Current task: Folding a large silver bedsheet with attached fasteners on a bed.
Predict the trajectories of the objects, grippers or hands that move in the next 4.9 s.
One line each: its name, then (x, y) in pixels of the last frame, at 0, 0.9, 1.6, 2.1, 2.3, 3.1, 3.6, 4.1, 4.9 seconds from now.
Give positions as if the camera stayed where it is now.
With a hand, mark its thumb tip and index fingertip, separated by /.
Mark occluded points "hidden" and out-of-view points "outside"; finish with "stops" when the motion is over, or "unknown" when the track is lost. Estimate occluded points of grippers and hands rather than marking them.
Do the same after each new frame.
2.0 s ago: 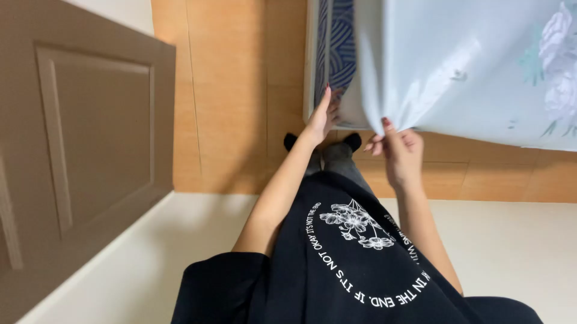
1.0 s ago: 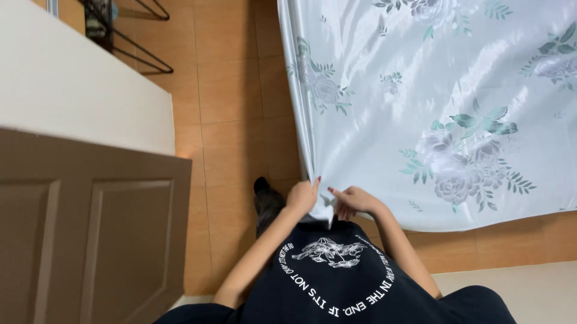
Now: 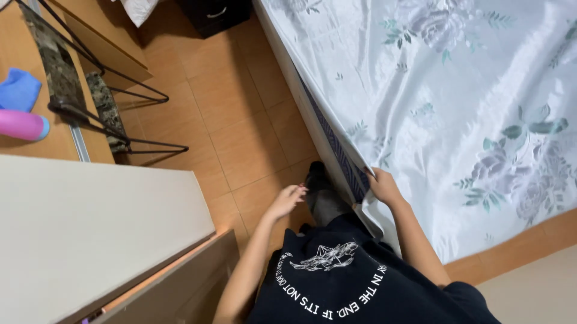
silver floral bedsheet with fasteners: (446, 117) outside outside outside outside outside outside outside outside
left hand: (303, 188)/(307, 190) (270, 65)/(277, 73) outside outside outside outside outside outside outside
right hand: (367, 171)/(366, 172) (293, 67)/(292, 71) outside outside outside outside outside outside (297, 17)/(309, 13)

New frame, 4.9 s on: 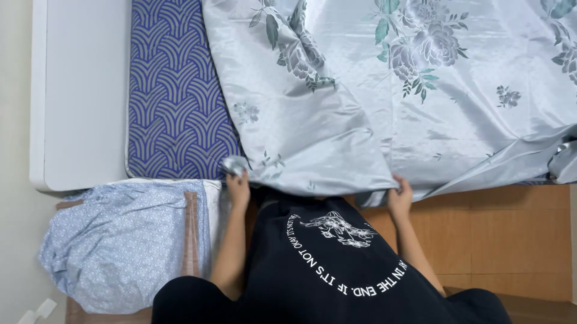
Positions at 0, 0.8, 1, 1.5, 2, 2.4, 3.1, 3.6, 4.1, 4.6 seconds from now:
silver floral bedsheet with fasteners: (397, 95) (353, 109) (340, 115) (334, 111) (339, 100) (331, 68) (355, 51) (329, 30) (303, 47) (314, 29)
left hand: (247, 171)/(246, 178) (195, 206)/(188, 220) (188, 214)/(175, 225) (198, 148)/(182, 133) (234, 111)/(225, 78) (249, 97)/(240, 56) (239, 67)/(251, 59) (208, 174)/(199, 185) (237, 92)/(233, 39) (248, 52)/(257, 47)
right hand: (392, 187)/(393, 174) (351, 205)/(346, 189) (342, 212)/(343, 205) (262, 194)/(261, 154) (276, 118)/(272, 102) (313, 104)/(310, 95) (374, 181)/(364, 175) (380, 66)/(354, 47) (334, 44)/(321, 28) (312, 36)/(308, 29)

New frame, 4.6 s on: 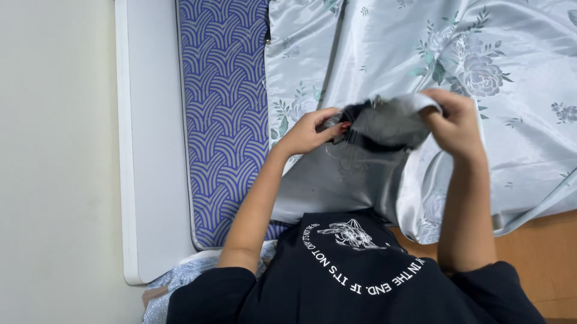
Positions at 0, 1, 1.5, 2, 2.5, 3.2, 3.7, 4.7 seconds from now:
silver floral bedsheet with fasteners: (419, 99) (417, 120) (397, 126) (388, 122) (360, 107) (368, 104) (362, 84) (462, 114)
left hand: (342, 125)/(346, 118) (278, 224)/(276, 221) (270, 183)/(252, 173) (288, 182)/(280, 179) (276, 198)/(267, 201) (261, 114)/(256, 119) (267, 104)/(265, 104) (350, 144)/(343, 118)
right hand: (421, 106)/(415, 100) (400, 158)/(392, 149) (385, 180)/(372, 172) (383, 186)/(369, 180) (345, 133)/(335, 127) (336, 140)/(318, 134) (309, 109)/(290, 105) (359, 131)/(345, 109)

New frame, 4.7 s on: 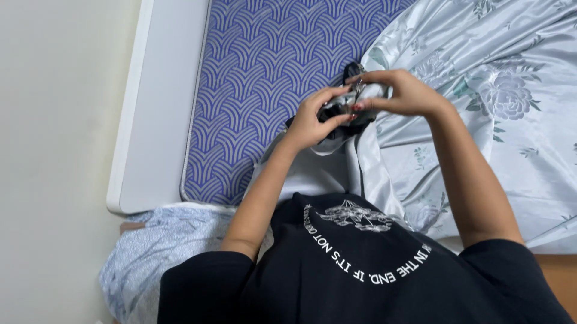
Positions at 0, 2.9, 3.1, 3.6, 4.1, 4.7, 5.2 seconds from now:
silver floral bedsheet with fasteners: (469, 108) (510, 144) (480, 158) (490, 180) (494, 178) (489, 163) (465, 154)
left hand: (348, 119)/(347, 90) (262, 158)/(263, 146) (232, 184)/(241, 175) (415, 223)/(427, 177) (365, 200)/(373, 188) (300, 203)/(315, 186) (230, 222)/(239, 206)

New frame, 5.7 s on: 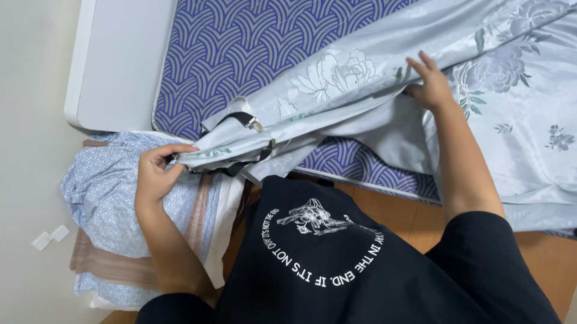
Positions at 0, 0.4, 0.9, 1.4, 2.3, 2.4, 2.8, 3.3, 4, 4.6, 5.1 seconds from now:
silver floral bedsheet with fasteners: (424, 90) (439, 80) (486, 82) outside (355, 109) (353, 117) (345, 135) (345, 133) (345, 137) (340, 143) (339, 147)
left hand: (185, 160)/(192, 149) (194, 139)/(198, 125) (237, 44)/(239, 41) outside (254, 157)/(243, 141) (271, 163)/(253, 161) (293, 155)/(267, 163) (252, 170)/(237, 176) (251, 182)/(240, 181) (249, 195)/(244, 193) (241, 195)/(246, 191)
right hand: (410, 91)/(409, 60) (433, 96)/(440, 93) (528, 51)/(538, 54) outside (399, 187)/(398, 175) (399, 190)/(398, 182) (398, 196)/(396, 196) (403, 200)/(400, 198) (402, 201)/(401, 191) (398, 184)/(398, 194) (423, 193)/(419, 191)

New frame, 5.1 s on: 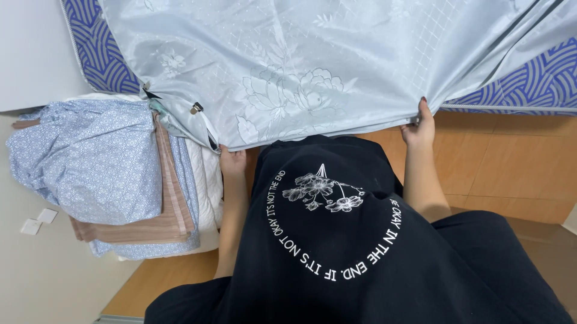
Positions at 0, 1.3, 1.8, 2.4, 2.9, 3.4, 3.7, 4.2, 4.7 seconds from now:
silver floral bedsheet with fasteners: (316, 63) (317, 21) outside outside outside outside outside (322, 13) outside
left hand: (220, 142)/(226, 136) (201, 128)/(203, 131) outside outside (148, 66)/(151, 61) (117, 69)/(131, 58) (238, 76)/(241, 76) (347, 87)/(347, 88) (330, 82)/(329, 81)
right hand: (423, 101)/(420, 97) (437, 97)/(433, 93) outside outside (433, 92)/(427, 93) (421, 98)/(423, 95) (414, 89)/(412, 86) (412, 89)/(405, 88) (513, 25)/(495, 13)

